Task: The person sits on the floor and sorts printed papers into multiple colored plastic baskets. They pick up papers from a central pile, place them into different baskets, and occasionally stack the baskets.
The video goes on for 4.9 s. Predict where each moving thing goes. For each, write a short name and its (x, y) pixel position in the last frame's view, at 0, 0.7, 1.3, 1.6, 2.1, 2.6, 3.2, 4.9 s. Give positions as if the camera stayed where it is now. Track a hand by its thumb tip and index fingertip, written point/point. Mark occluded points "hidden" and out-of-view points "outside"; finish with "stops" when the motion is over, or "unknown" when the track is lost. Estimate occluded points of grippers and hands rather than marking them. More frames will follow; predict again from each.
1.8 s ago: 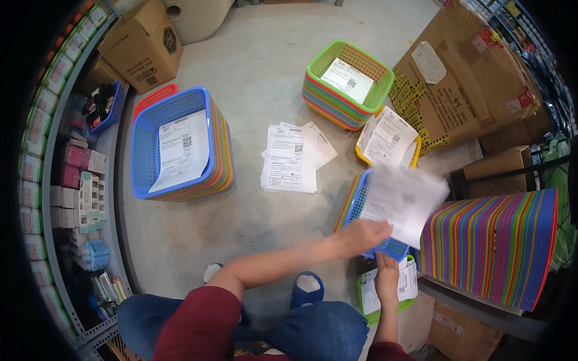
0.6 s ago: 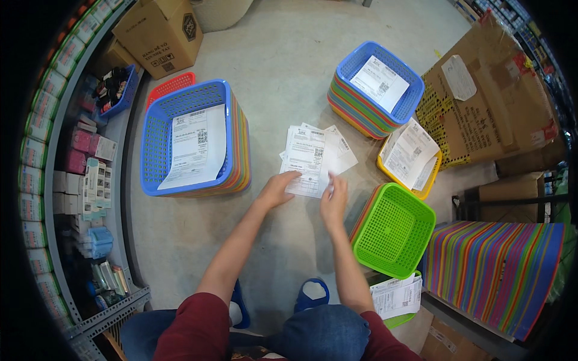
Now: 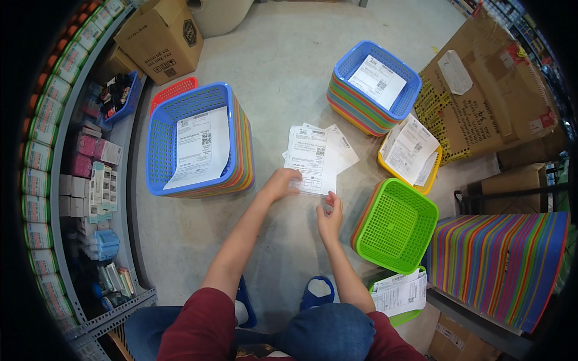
green plastic basket: (397, 226) (400, 224) (424, 80) (392, 73) (378, 82) stops
green plastic basket: hidden hidden (394, 226) (394, 226) (394, 226) (412, 227) (397, 229) (396, 231)
printed paper sheet: (312, 161) (406, 223) (414, 82) (392, 83) (377, 85) stops
blank white paper sheet: hidden (313, 161) (313, 161) (312, 160) (312, 157) (342, 173) hidden hidden
printed paper sheet: hidden hidden hidden hidden hidden (305, 162) (305, 162) (395, 236)
left hand: (297, 190)/(300, 178) (381, 250)/(387, 247) (319, 187)/(323, 171) (309, 197)/(313, 178) (311, 175)/(307, 174) (339, 209)/(348, 202) (345, 264)/(343, 262) (385, 264)/(389, 259)
right hand: (319, 208)/(328, 194) (389, 273)/(388, 265) (421, 129)/(411, 106) (391, 101)/(382, 85) (363, 176)/(370, 144) (387, 269)/(393, 263) (376, 265)/(378, 260) (390, 281)/(390, 274)

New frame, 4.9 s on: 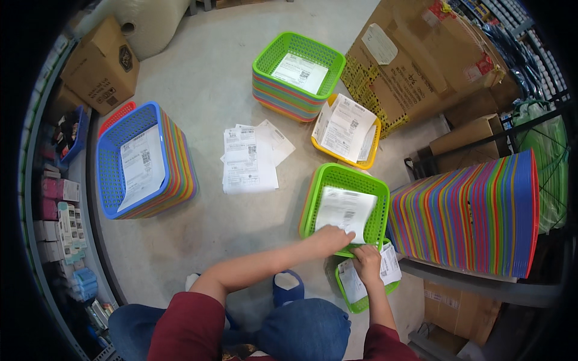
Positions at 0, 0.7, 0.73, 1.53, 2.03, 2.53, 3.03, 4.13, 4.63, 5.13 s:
green plastic basket: (348, 209) (304, 38) (303, 36) (297, 65) (297, 65) (297, 65) (297, 65) hidden hidden hidden
green plastic basket: hidden (342, 210) (342, 210) (342, 210) (342, 210) (347, 208) (360, 100) (296, 64) stops
yellow plastic basket: hidden hidden hidden hidden hidden hidden (338, 207) (338, 207) (342, 213) (358, 188)
printed paper sheet: (344, 214) (296, 46) (296, 42) (298, 72) (298, 72) (298, 72) (298, 72) hidden hidden hidden
printed paper sheet: (247, 160) (247, 160) (247, 160) (251, 161) (249, 155) (355, 210) (346, 107) (297, 70) stops
printed paper sheet: hidden hidden hidden hidden hidden (239, 158) (239, 158) (250, 158) (326, 164) (347, 197)
left hand: (343, 243)/(346, 238) (245, 206)/(245, 198) (246, 211)/(246, 203) (241, 194)/(239, 167) (241, 184)/(243, 175) (327, 235)/(332, 231) (259, 175)/(268, 166) (239, 192)/(241, 182) (311, 204)/(318, 198) (315, 215)/(321, 209)
right hand: (355, 260)/(353, 252) (325, 96)/(311, 83) (319, 86)/(306, 74) (269, 201)/(277, 186) (269, 194)/(278, 178) (346, 257)/(344, 246) (367, 149)/(354, 131) (266, 197)/(276, 183) (334, 253)/(333, 239) (371, 232)/(367, 226)

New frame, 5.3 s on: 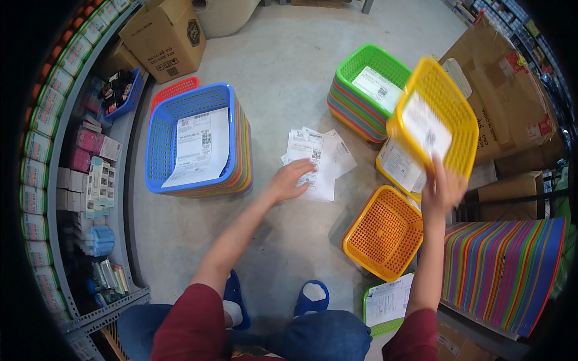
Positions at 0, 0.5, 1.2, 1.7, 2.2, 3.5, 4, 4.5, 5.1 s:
yellow plastic basket: (435, 125) (381, 82) stops
yellow plastic basket: (384, 233) (384, 233) (384, 233) (392, 238) (419, 212) (183, 111) (190, 137) stops
printed paper sheet: (424, 128) (383, 90) stops
printed paper sheet: (310, 165) (310, 165) (310, 162) (386, 200) (401, 223) (190, 123) (196, 150) stops
printed paper sheet: hidden hidden hidden (309, 165) (309, 165) (309, 165) (309, 165) (310, 162) (392, 241)
left hand: (308, 185)/(313, 173) (292, 195)/(298, 180) (290, 193)/(294, 183) (364, 233)/(367, 231) (365, 230)/(370, 227) (295, 198)/(299, 187) (292, 194)/(299, 170) (291, 191)/(294, 181) (365, 254)/(369, 251)
right hand: (433, 169)/(430, 155) (351, 151)/(353, 136) (314, 203)/(328, 193) (370, 278)/(375, 263) (409, 264)/(409, 265) (200, 178)/(181, 167) (318, 205)/(329, 191) (320, 204)/(331, 192) (366, 281)/(369, 269)

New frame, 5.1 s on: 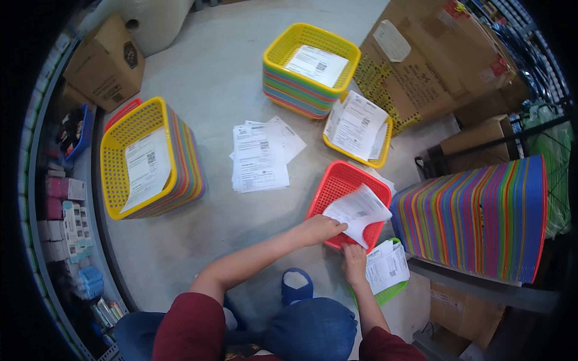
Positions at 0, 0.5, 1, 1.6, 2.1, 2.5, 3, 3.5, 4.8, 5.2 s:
red plastic basket: (349, 206) (378, 132) (312, 57) (312, 57) (312, 57) (312, 57) (312, 57) (312, 57) hidden hidden
red plastic basket: hidden (342, 209) (342, 209) (342, 209) (342, 209) (341, 218) (358, 206) (325, 40) (314, 56) (314, 56)
pale green plastic basket: hidden hidden hidden hidden hidden hidden (315, 195) (315, 195) (349, 204) (349, 206)
printed paper sheet: (358, 213) (363, 144) (312, 62) (312, 63) (312, 63) (312, 63) (312, 63) hidden hidden hidden
printed paper sheet: (258, 157) (258, 157) (258, 157) (260, 157) (261, 155) (363, 190) (348, 212) (326, 37) (313, 62) (313, 62)
left hand: (333, 232)/(337, 228) (274, 185)/(274, 176) (237, 183)/(242, 172) (258, 192)/(256, 176) (254, 185)/(253, 176) (327, 222)/(338, 216) (328, 240)/(337, 231) (263, 186)/(263, 180) (321, 257)/(328, 252) (261, 194)/(263, 175)
right hand: (345, 258)/(343, 245) (376, 196)/(370, 188) (308, 97)/(305, 81) (279, 186)/(292, 176) (277, 188)/(295, 177) (341, 257)/(339, 241) (365, 249)/(365, 246) (325, 65)/(310, 50) (345, 242)/(342, 236) (284, 197)/(291, 179)

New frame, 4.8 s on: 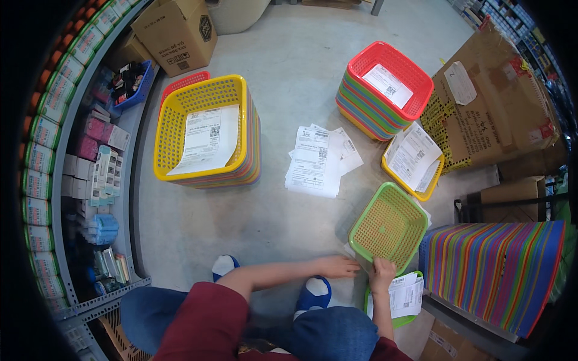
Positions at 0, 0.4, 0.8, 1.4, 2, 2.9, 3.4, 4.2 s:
pale green plastic basket: (389, 228) (390, 230) (390, 230) (390, 230) (391, 227) (391, 80) stops
printed paper sheet: (314, 162) (314, 162) (315, 162) (316, 153) (383, 235) (387, 85) stops
printed paper sheet: hidden hidden hidden hidden (315, 160) (317, 159) (316, 161) (329, 152)
left hand: (345, 272)/(353, 269) (308, 197)/(315, 180) (306, 194)/(311, 180) (313, 179)/(315, 176) (378, 261)/(375, 258) (299, 190)/(313, 170) (299, 191)/(312, 170) (321, 184)/(322, 180)
right hand: (374, 263)/(373, 257) (330, 206)/(340, 191) (326, 200)/(337, 192) (340, 222)/(348, 208) (385, 270)/(386, 264) (338, 185)/(341, 176) (322, 200)/(333, 192) (338, 188)/(350, 185)

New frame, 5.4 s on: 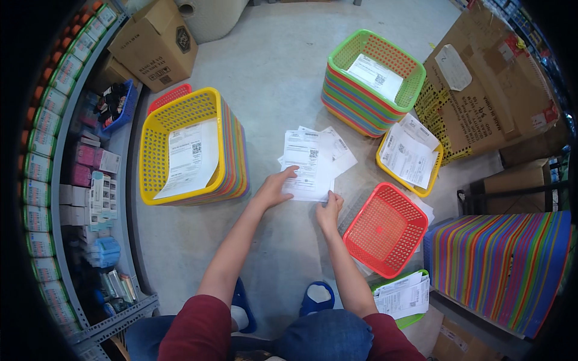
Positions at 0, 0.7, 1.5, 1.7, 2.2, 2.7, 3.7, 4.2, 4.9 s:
red plastic basket: (386, 229) (385, 233) (390, 236) (389, 235) (422, 211) (180, 145) stops
printed paper sheet: (306, 165) (368, 168) (377, 235) (377, 235) (410, 219) (184, 153) (190, 156) stops
printed paper sheet: hidden (304, 165) (304, 165) (304, 165) (304, 165) (304, 165) (306, 165) (307, 164) (398, 219)
left hand: (291, 196)/(297, 169) (346, 213)/(354, 207) (362, 258)/(362, 256) (359, 258)/(360, 256) (310, 193)/(315, 178) (292, 195)/(299, 177) (291, 192)/(298, 175) (293, 193)/(297, 176) (368, 240)/(374, 235)
right hand: (318, 201)/(330, 189) (355, 266)/(363, 250) (373, 273)/(376, 267) (371, 278)/(373, 269) (412, 263)/(408, 255) (172, 201)/(149, 185) (325, 202)/(328, 189) (324, 200)/(331, 188) (369, 275)/(372, 263)

